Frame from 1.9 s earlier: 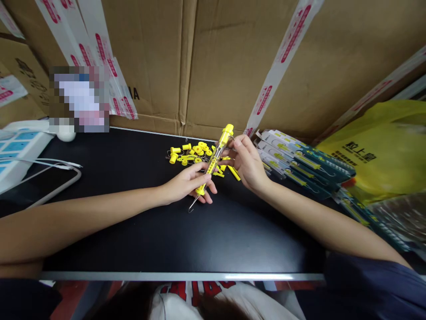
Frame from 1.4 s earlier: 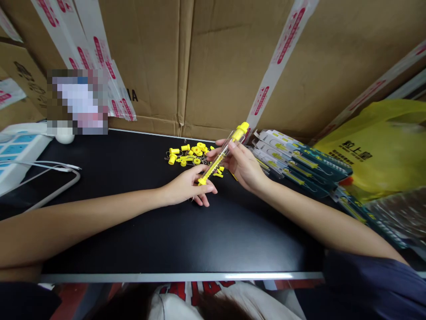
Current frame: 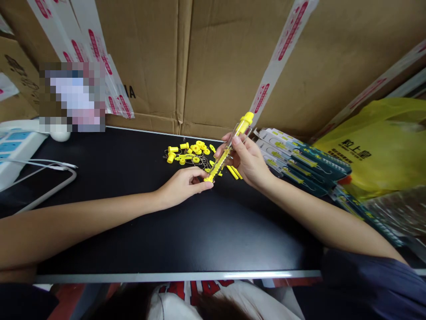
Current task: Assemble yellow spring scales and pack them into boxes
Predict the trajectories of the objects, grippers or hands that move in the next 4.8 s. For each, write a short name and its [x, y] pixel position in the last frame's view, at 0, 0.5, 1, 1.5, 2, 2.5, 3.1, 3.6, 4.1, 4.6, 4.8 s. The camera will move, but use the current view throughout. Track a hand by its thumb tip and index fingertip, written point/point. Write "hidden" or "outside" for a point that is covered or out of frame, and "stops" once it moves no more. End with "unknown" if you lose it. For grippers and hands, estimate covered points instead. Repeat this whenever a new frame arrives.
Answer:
yellow spring scale: [229, 148] [236, 145] [230, 156] [228, 146] [233, 143] [233, 143] [230, 146] [234, 144] [238, 141] [239, 138] [243, 134]
left hand: [214, 185]/[210, 185] [214, 195]/[213, 177] [212, 189]/[202, 186] [209, 184]/[199, 183] [216, 204]/[219, 204] [212, 196]/[218, 203] [215, 193]/[218, 194] [211, 179]/[208, 185] [210, 176]/[214, 182] [210, 178]/[211, 187] [214, 187]/[214, 193]
right hand: [234, 136]/[225, 141] [245, 122]/[234, 129] [233, 132]/[225, 136] [223, 140]/[220, 142] [231, 135]/[224, 135] [232, 134]/[224, 134] [226, 143]/[222, 143] [232, 139]/[226, 140] [232, 140]/[228, 141] [239, 128]/[232, 137] [245, 122]/[237, 130]

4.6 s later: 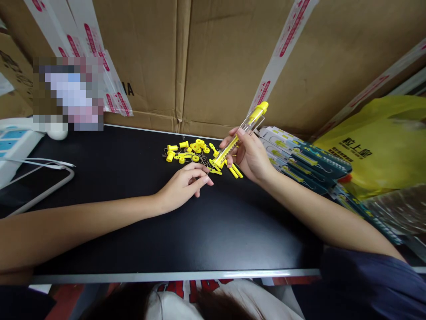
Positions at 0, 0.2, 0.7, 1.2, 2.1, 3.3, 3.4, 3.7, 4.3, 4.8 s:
yellow spring scale: [240, 136] [244, 132] [235, 137] [239, 135] [235, 138] [198, 161] [197, 161] [195, 163] [195, 164] [185, 164]
white and teal packaging box: [306, 148] [306, 148] [306, 148] [306, 148] [306, 148] [306, 148] [306, 148] [314, 153] [314, 154] [235, 187]
left hand: [209, 177]/[211, 186] [214, 186]/[214, 192] [213, 188]/[216, 196] [211, 192]/[215, 199] [212, 190]/[214, 199] [203, 165]/[204, 159] [203, 164]/[203, 160] [201, 165]/[200, 159] [202, 167]/[202, 155] [203, 167]/[189, 167]
right hand: [239, 126]/[232, 135] [246, 119]/[237, 128] [236, 129]/[226, 139] [232, 136]/[234, 130] [224, 145]/[226, 137] [227, 163]/[217, 150] [248, 144]/[250, 135] [266, 141]/[275, 130] [272, 141]/[281, 128] [224, 198]/[219, 184]

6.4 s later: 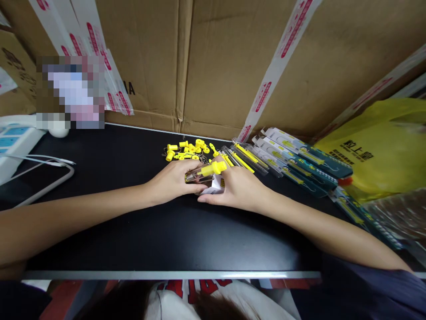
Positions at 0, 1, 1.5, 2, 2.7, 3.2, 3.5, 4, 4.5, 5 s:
yellow spring scale: [194, 175] [193, 175] [193, 174] [181, 170] [182, 181] [187, 187] [188, 189] [192, 179] [198, 173] [203, 176]
white and teal packaging box: [233, 185] [233, 184] [233, 184] [239, 176] [249, 187] [247, 189] [242, 192] [247, 187] [245, 183] [241, 187]
left hand: [206, 187]/[201, 179] [211, 191]/[206, 169] [209, 187]/[197, 179] [198, 174]/[182, 179] [200, 189]/[187, 184] [199, 190]/[193, 177] [201, 195]/[201, 180] [185, 186]/[194, 171] [173, 175]/[165, 178] [200, 183]/[195, 177]
right hand: [198, 199]/[210, 181] [203, 198]/[207, 165] [206, 192]/[207, 175] [212, 182]/[216, 165] [207, 189]/[208, 182] [206, 196]/[203, 185] [203, 200]/[199, 189] [208, 188]/[203, 179] [209, 185]/[205, 173] [206, 191]/[201, 173]

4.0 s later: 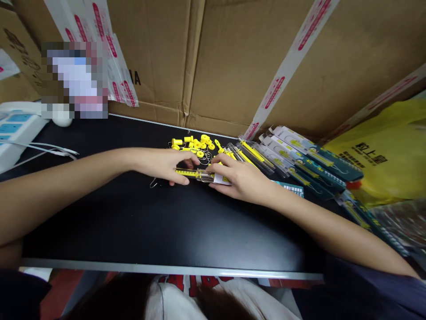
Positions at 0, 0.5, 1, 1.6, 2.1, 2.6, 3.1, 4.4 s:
yellow spring scale: [197, 175] [203, 169] [209, 172] [208, 178] [205, 183] [210, 172] [212, 176] hidden
white and teal packaging box: [257, 185] [256, 181] [252, 185] [250, 187] [248, 192] [246, 184] stops
left hand: [190, 181]/[198, 166] [178, 169]/[169, 172] [205, 179]/[200, 172] [195, 182]/[192, 182] [203, 188]/[196, 188] [205, 174]/[203, 173] [205, 177]/[210, 174] [209, 180]/[208, 174]
right hand: [213, 185]/[208, 175] [214, 182]/[211, 169] [211, 188]/[206, 169] [210, 192]/[206, 173] [208, 194]/[201, 177] [212, 186]/[219, 169] [210, 188]/[217, 173] [209, 188]/[217, 173]

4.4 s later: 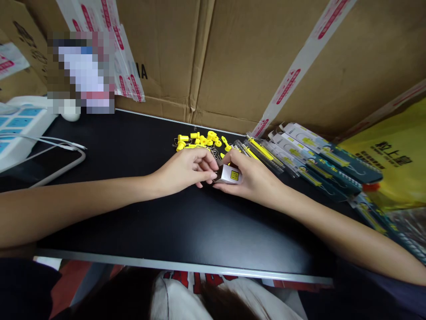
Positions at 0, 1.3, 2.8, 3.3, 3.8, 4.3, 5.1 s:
white and teal packaging box: [252, 183] [243, 183] [243, 175] [242, 180] stops
left hand: [216, 178]/[215, 171] [204, 179]/[205, 173] [207, 147]/[221, 149] [212, 156]/[218, 157] [207, 164]/[217, 164] [213, 165]/[219, 157] [221, 181]/[220, 153]
right hand: [216, 186]/[224, 170] [221, 190]/[222, 179] [220, 178]/[219, 161] [217, 183]/[215, 168] [215, 184]/[213, 168] [215, 184]/[214, 170] [217, 185]/[210, 169]

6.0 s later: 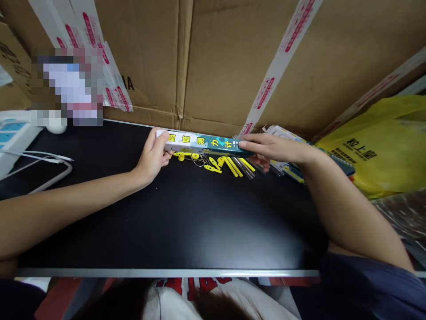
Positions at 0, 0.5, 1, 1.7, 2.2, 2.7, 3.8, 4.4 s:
white and teal packaging box: [206, 142] [204, 138] [207, 128] [198, 125] [198, 130] stops
yellow scale rod: [232, 167] [232, 167] [232, 167] [232, 167] [232, 167] [232, 167] [235, 163] [216, 174]
left hand: [170, 132]/[168, 137] [169, 127]/[172, 126] [165, 129]/[163, 118] [194, 141]/[190, 139] [189, 133]/[190, 131] [189, 159]/[190, 159] [188, 162]/[192, 162] [203, 174]/[195, 172]
right hand: [239, 146]/[238, 153] [228, 155]/[230, 142] [230, 139]/[234, 131] [218, 131]/[225, 125] [217, 133]/[221, 130] [238, 131]/[236, 134] [230, 158]/[234, 160] [205, 177]/[208, 176]

